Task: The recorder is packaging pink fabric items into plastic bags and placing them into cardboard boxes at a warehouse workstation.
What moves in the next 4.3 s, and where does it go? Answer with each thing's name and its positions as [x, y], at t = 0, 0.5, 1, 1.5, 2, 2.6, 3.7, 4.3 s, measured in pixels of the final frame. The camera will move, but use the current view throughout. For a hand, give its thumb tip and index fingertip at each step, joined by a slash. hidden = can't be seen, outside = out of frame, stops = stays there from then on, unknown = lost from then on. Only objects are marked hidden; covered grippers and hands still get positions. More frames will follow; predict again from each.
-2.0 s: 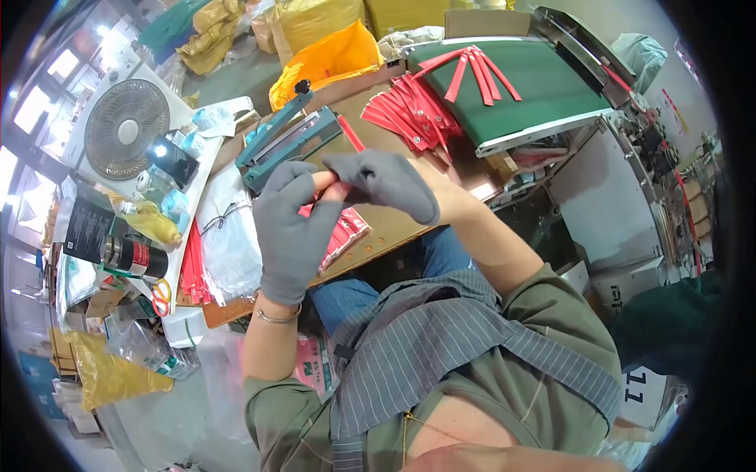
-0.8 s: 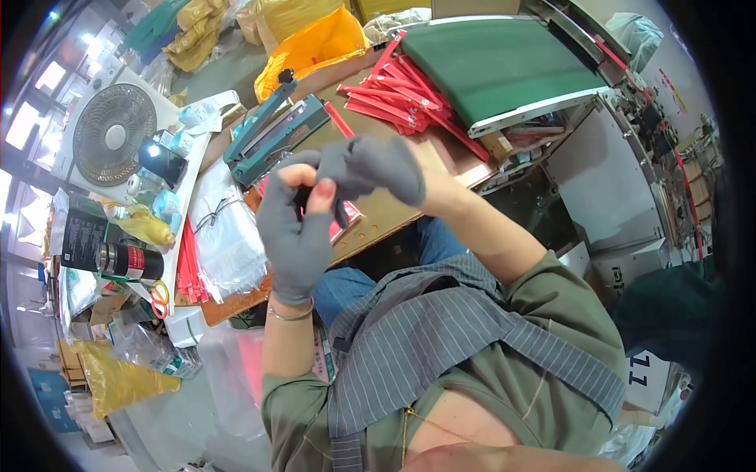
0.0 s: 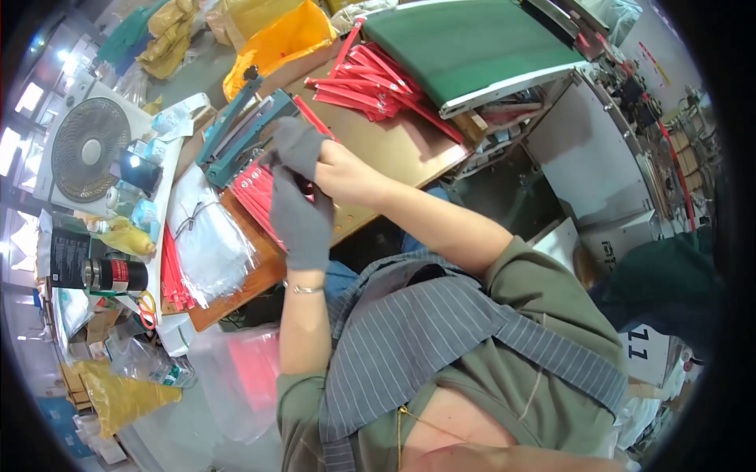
grey work glove: [298, 144] [264, 179] [231, 173] [205, 169] [185, 166] stops
bundle of red sleeves: [369, 85] [369, 85] [369, 85] [369, 85] [369, 85] [361, 93] [294, 71] [324, 118]
pair of red sleeves: hidden hidden [310, 139] [181, 190] [185, 250] hidden hidden hidden
left hand: [316, 177]/[302, 170] [247, 196]/[254, 198] [272, 174]/[283, 171] [201, 217]/[205, 213] [186, 290]/[178, 285] [240, 171]/[225, 168] [321, 96]/[301, 83] [339, 152]/[316, 120]
right hand: [287, 159]/[278, 163] [335, 173]/[318, 164] [389, 194]/[391, 192] [355, 53]/[336, 44] [355, 57]/[355, 54] [367, 81]/[398, 58] [312, 77]/[317, 58] [317, 132]/[309, 56]

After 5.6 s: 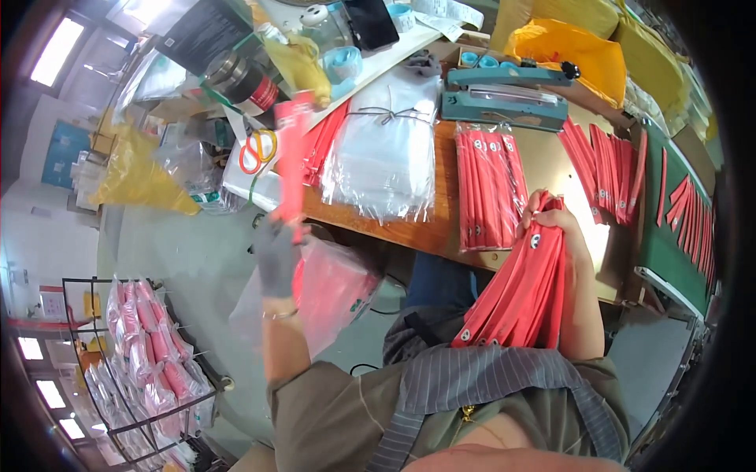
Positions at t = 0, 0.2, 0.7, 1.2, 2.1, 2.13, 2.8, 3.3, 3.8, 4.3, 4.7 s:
bundle of red sleeves: [522, 283] [517, 286] [514, 282] [528, 290] [522, 293] [523, 294] [534, 312] [520, 307] [605, 207] [612, 218] [586, 198]
clear plastic bag: hidden hidden hidden hidden [412, 153] [417, 153] [560, 206] [525, 295] [599, 212] [608, 219] [588, 190]
single red sleeve: [292, 159] [231, 168] [253, 153] stops
pair of red sleeves: hidden hidden [326, 123] [374, 132] hidden hidden hidden hidden hidden hidden hidden
left hand: [294, 220]/[289, 205] [239, 209]/[238, 204] [336, 141]/[326, 134] [357, 180]/[352, 169] [381, 113]/[384, 123] [396, 126]/[397, 133] [576, 284]/[553, 274] [507, 363]/[489, 352] [571, 176]/[560, 181] [618, 193]/[615, 182] [598, 177]/[608, 132]
right hand: [542, 216]/[537, 206] [532, 215]/[528, 207] [531, 219]/[523, 206] [551, 225]/[537, 202] [554, 231]/[539, 208] [550, 228]/[536, 204] [582, 240]/[567, 211] [519, 362]/[512, 351] [657, 203]/[659, 193] [661, 208]/[661, 203] [627, 143]/[615, 147]

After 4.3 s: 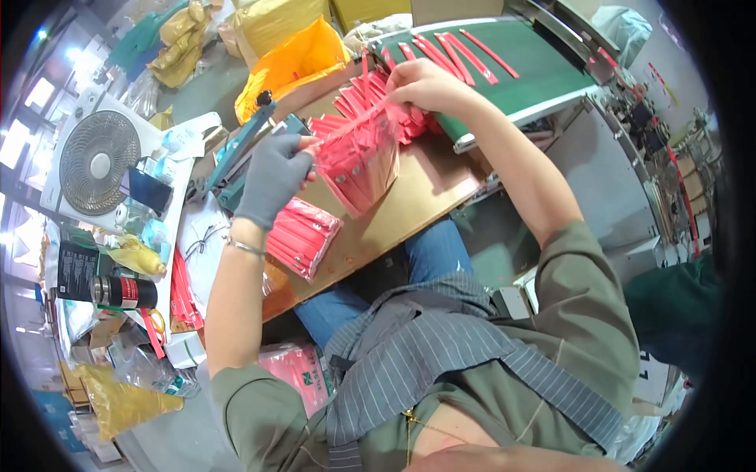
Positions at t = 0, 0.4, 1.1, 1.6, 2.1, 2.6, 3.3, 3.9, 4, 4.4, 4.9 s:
sealed pack of red sleeves: [300, 235] [300, 235] [300, 235] [300, 235] [289, 298] [261, 397] hidden hidden hidden hidden hidden
bundle of red sleeves: [358, 159] [297, 185] [294, 207] [295, 203] [287, 276] [264, 389] hidden hidden hidden hidden hidden
bundle of red sleeves: [384, 106] [384, 106] [384, 106] [384, 106] [384, 106] [384, 106] [367, 123] [349, 135] [349, 140] [306, 137] [307, 172]
clear plastic bag: [358, 163] [295, 178] [292, 204] [293, 201] [285, 273] [263, 389] hidden hidden hidden hidden hidden
large translucent plastic sack: [287, 375] [287, 375] [287, 375] [287, 375] [287, 375] [262, 383] [220, 324] stops
left hand: [316, 150]/[318, 143] [270, 173]/[253, 138] [274, 199]/[270, 198] [259, 241]/[261, 243] [250, 296]/[239, 283] [269, 446]/[281, 451] [244, 329]/[239, 328] [338, 121]/[350, 128] [344, 135]/[349, 142] [321, 172]/[300, 142] [325, 202]/[294, 166]
right hand: [388, 99]/[391, 95] [282, 118]/[287, 128] [268, 115]/[275, 114] [270, 111]/[282, 102] [289, 275]/[275, 258] [268, 389]/[250, 400] [350, 89]/[390, 75] [347, 123]/[360, 128] [346, 126]/[345, 136] [321, 163]/[306, 114] [308, 202]/[285, 130]

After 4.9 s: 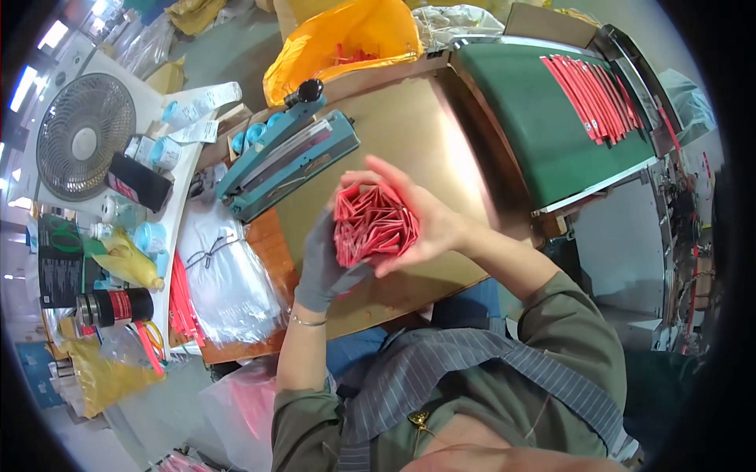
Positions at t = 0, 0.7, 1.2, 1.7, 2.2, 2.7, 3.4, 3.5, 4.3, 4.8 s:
bundle of red sleeves: [373, 222] [396, 355] [407, 361] [393, 351] [414, 356] [437, 342] [373, 362] [371, 344] [385, 302] [332, 259]
clear plastic bag: hidden hidden hidden [245, 307] [389, 277] [429, 312] [376, 371] [373, 351] [387, 309] [329, 250]
left hand: [387, 258]/[347, 194] [372, 377]/[371, 356] [257, 319]/[260, 315] [260, 292]/[272, 295] [364, 260]/[360, 260] [415, 368]/[401, 377] [340, 286]/[329, 287] [319, 258]/[310, 257] [305, 251]/[310, 233] [331, 243]/[325, 223]
right hand: [378, 277]/[361, 168] [348, 305]/[346, 305] [373, 302]/[373, 298] [337, 303]/[315, 278] [370, 287]/[359, 280] [448, 344]/[417, 335] [383, 296]/[379, 280] [383, 251]/[380, 236] [422, 174]/[422, 130] [314, 120]/[334, 121]

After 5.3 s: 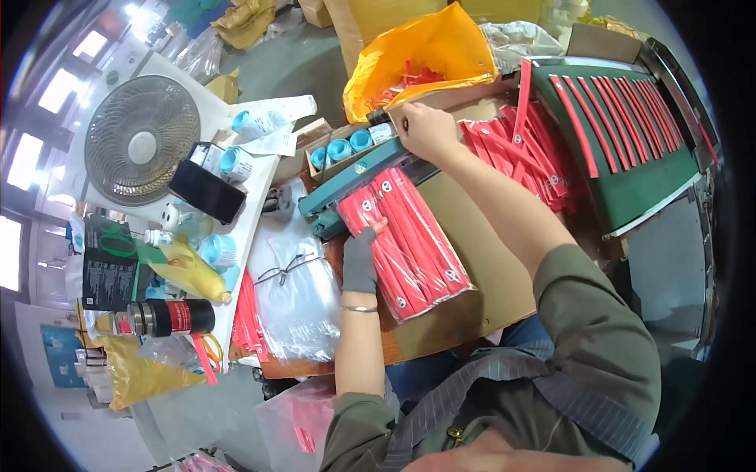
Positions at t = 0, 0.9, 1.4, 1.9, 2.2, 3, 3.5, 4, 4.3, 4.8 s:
bundle of red sleeves: [405, 242] [403, 267] stops
bundle of red sleeves: [520, 151] [520, 151] [520, 151] [520, 151] [520, 151] [505, 169] [516, 187] [519, 330] [510, 345] [482, 327]
clear plastic bag: [405, 242] [403, 267] stops
clear plastic bag: hidden hidden [306, 296] [412, 288] [443, 285] [444, 176] [422, 169] [460, 199] [480, 216] [508, 241]
left hand: [381, 223]/[376, 212] [316, 325]/[311, 319] [290, 290]/[281, 290] [394, 347]/[401, 329] [401, 327]/[404, 278] [492, 139]/[484, 145] [519, 233]/[492, 173] [496, 296]/[504, 257] [495, 298]/[510, 273] [491, 327]/[481, 323]
right hand: [397, 117]/[402, 118] [510, 102]/[520, 103] [508, 186]/[512, 162] [433, 293]/[443, 281] [512, 228]/[510, 183] [490, 144]/[507, 151] [521, 223]/[527, 136] [499, 269]/[496, 213] [504, 290]/[489, 274] [499, 258]/[482, 240]

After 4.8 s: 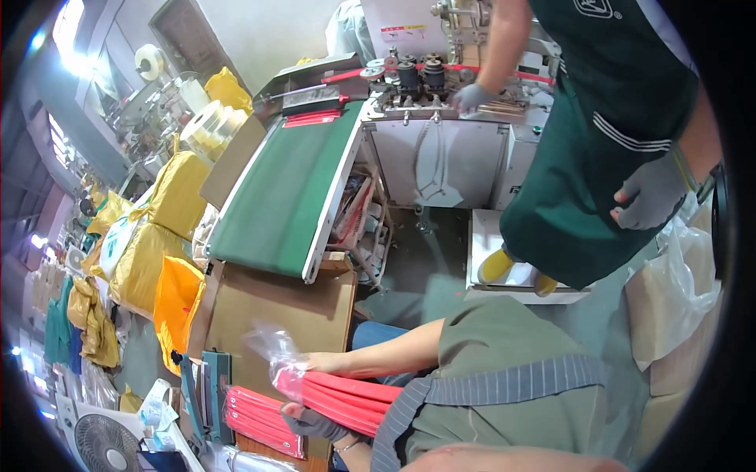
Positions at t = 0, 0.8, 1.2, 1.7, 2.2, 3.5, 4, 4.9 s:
bundle of red sleeves: [262, 419] [262, 419] [262, 419] [262, 419] [262, 419] [262, 419] outside outside
bundle of red sleeves: [343, 399] [238, 352] [258, 361] [239, 354] [264, 421] [265, 409] [298, 454] outside
clear plastic bag: [262, 419] [262, 419] [262, 419] [262, 419] [262, 419] [262, 419] outside outside
clear plastic bag: [278, 358] [220, 334] [260, 358] [243, 353] [262, 417] [263, 408] [298, 453] outside
left hand: [281, 411]/[300, 409] [208, 365]/[217, 373] [227, 385]/[232, 389] [199, 372]/[203, 368] [238, 423]/[220, 409] [256, 440]/[265, 447] outside outside
right hand: [285, 370]/[275, 370] [237, 330]/[229, 317] [227, 322]/[224, 324] [215, 309]/[219, 302] [207, 392]/[212, 392] [188, 368]/[190, 350] [284, 461]/[277, 455] outside

